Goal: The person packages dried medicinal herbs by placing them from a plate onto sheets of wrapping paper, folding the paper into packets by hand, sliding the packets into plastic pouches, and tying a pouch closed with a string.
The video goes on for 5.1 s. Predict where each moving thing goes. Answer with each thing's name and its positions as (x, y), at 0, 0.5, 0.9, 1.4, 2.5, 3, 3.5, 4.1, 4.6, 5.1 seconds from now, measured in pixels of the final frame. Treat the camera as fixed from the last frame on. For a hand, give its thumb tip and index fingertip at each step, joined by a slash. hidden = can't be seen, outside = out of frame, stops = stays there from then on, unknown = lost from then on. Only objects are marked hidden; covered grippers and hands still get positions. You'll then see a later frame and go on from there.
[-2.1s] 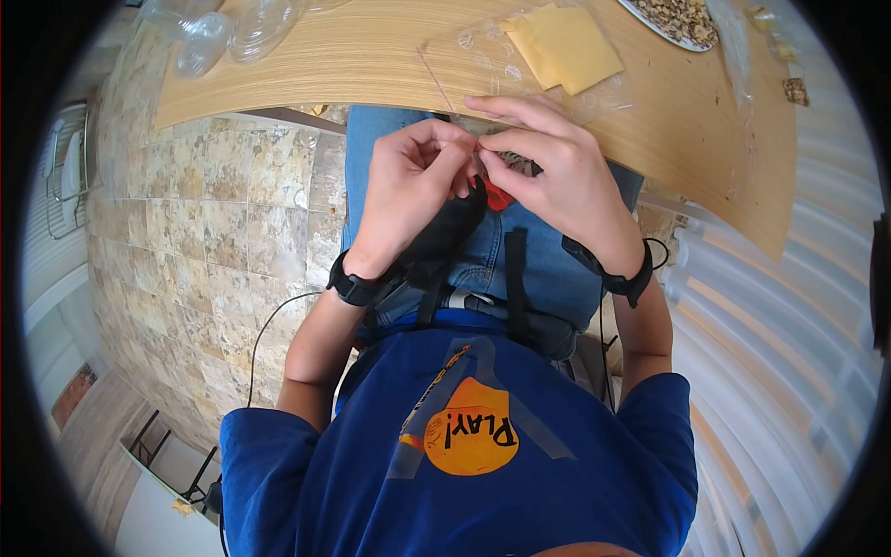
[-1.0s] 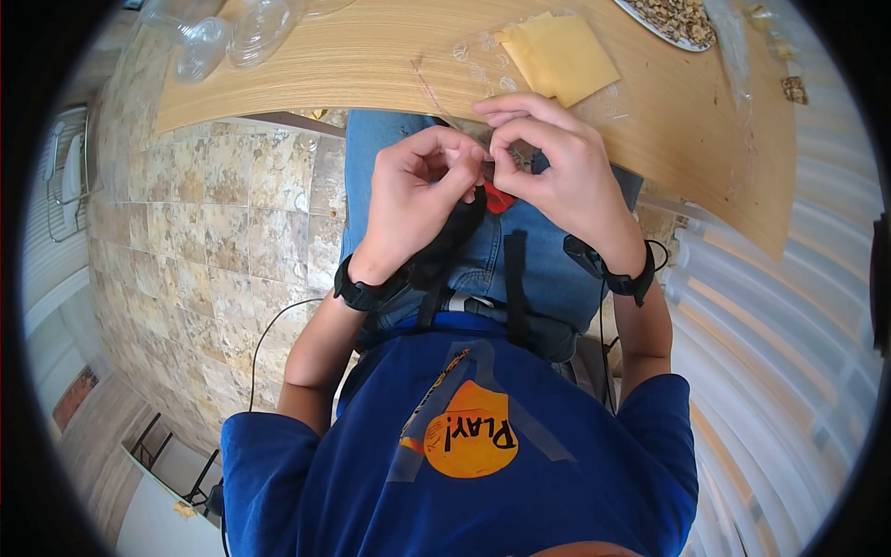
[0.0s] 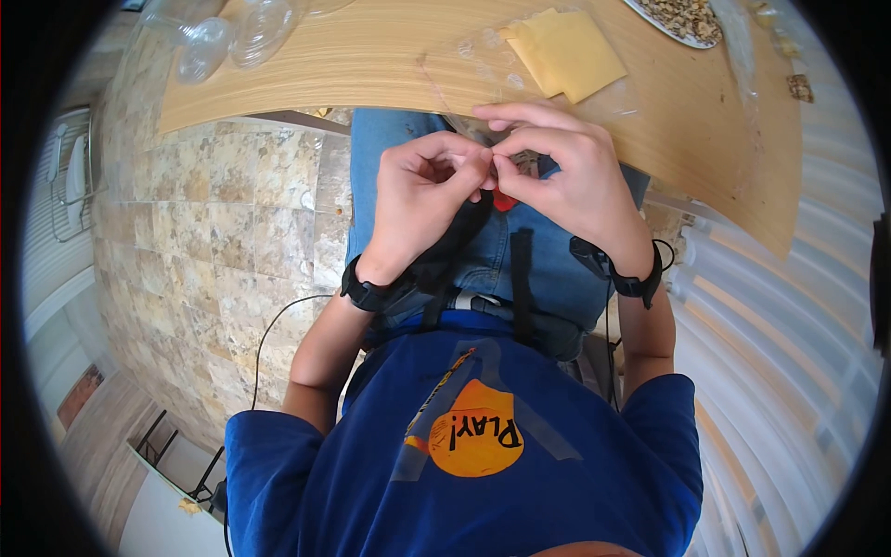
thin plastic peel-off strip: (444, 100) (448, 103) (449, 105) (448, 104) (455, 104) (455, 103) (450, 106) (457, 102) stops
right hand: (501, 165)/(506, 157) (511, 161)/(518, 152) (508, 167)/(507, 153) (504, 167)/(503, 157) (499, 169)/(508, 157) (508, 167)/(502, 157) (505, 173)/(502, 162) (510, 160)/(514, 133) (510, 160)/(518, 140) (508, 161)/(517, 144)

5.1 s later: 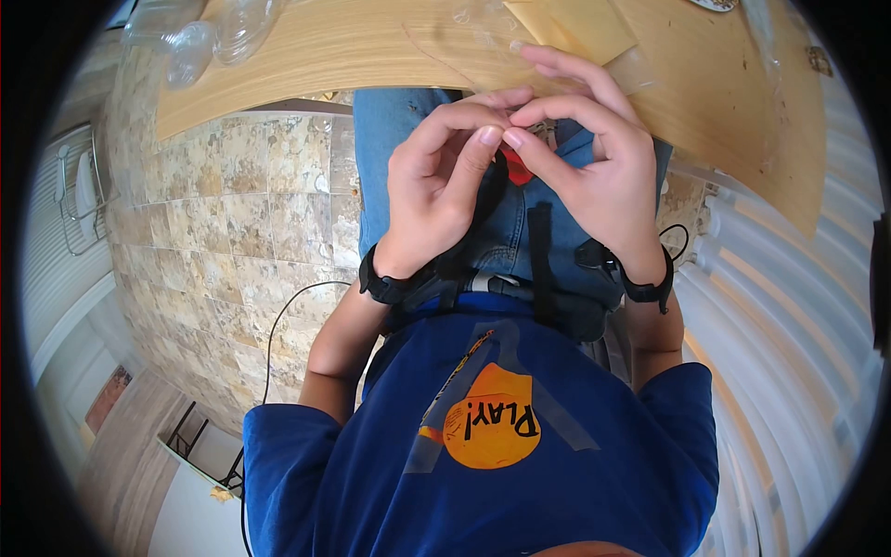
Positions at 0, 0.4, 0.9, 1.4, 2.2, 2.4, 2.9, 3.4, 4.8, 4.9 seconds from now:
clear plastic pouch with yellow paper packets: (548, 38) (544, 36) (538, 37) (538, 35) (537, 33) (536, 32) (528, 39) (525, 49) (540, 47) (542, 47)
thin plastic peel-off strip: (459, 75) (464, 72) (455, 76) (456, 74) (456, 77) (457, 77) (430, 85) (441, 114) hidden hidden
left hand: (496, 133)/(510, 125) (501, 139)/(515, 134) (496, 133)/(510, 126) (496, 129)/(512, 128) (503, 139)/(516, 137) (502, 138)/(514, 135) (453, 130)/(475, 138) (441, 130)/(422, 152) (496, 146)/(502, 132) (499, 145)/(505, 131)
right hand: (516, 135)/(524, 116) (517, 151)/(529, 134) (512, 138)/(515, 116) (512, 134)/(517, 114) (517, 137)/(534, 131) (520, 136)/(537, 132) (507, 132)/(508, 108) (504, 132)/(500, 119) (532, 136)/(536, 127) (533, 134)/(537, 128)

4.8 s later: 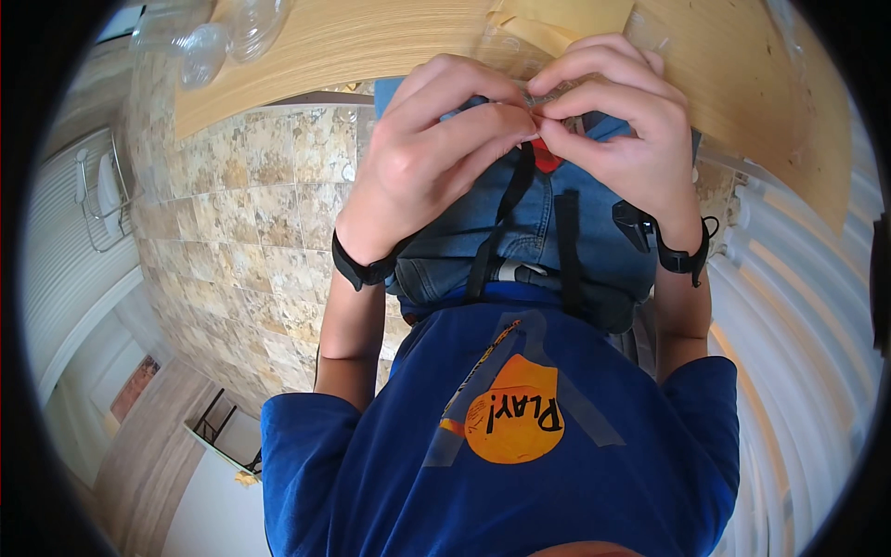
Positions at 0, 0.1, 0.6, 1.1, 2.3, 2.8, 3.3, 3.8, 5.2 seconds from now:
clear plastic pouch with yellow paper packets: (557, 31) (559, 31) (558, 27) (560, 26) (673, 26) (673, 26) (673, 26) (657, 6) (632, 23)
left hand: (517, 134)/(522, 120) (520, 133)/(525, 119) (517, 128)/(528, 112) (463, 125)/(466, 114) outside unknown
right hand: (554, 123)/(557, 114) (555, 121)/(559, 115) (554, 117)/(560, 111) (587, 96)/(598, 91) (769, 517)/(808, 511) unknown

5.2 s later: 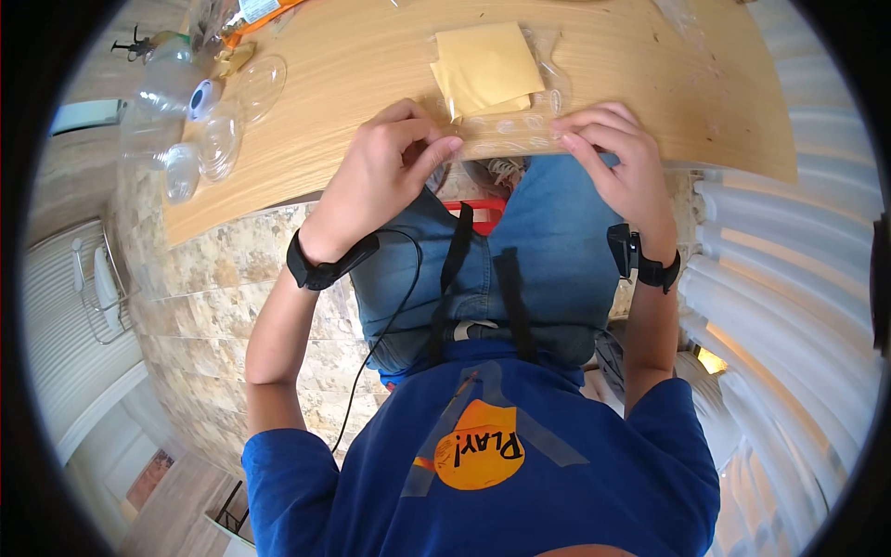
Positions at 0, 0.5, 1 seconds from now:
clear plastic pouch with yellow paper packets: (496, 84) (497, 82) (485, 60)
left hand: (457, 146)/(438, 148) (452, 139)/(418, 144) (465, 172)/(481, 120)
right hand: (568, 143)/(571, 138) (565, 129)/(590, 125) (512, 161)/(498, 113)

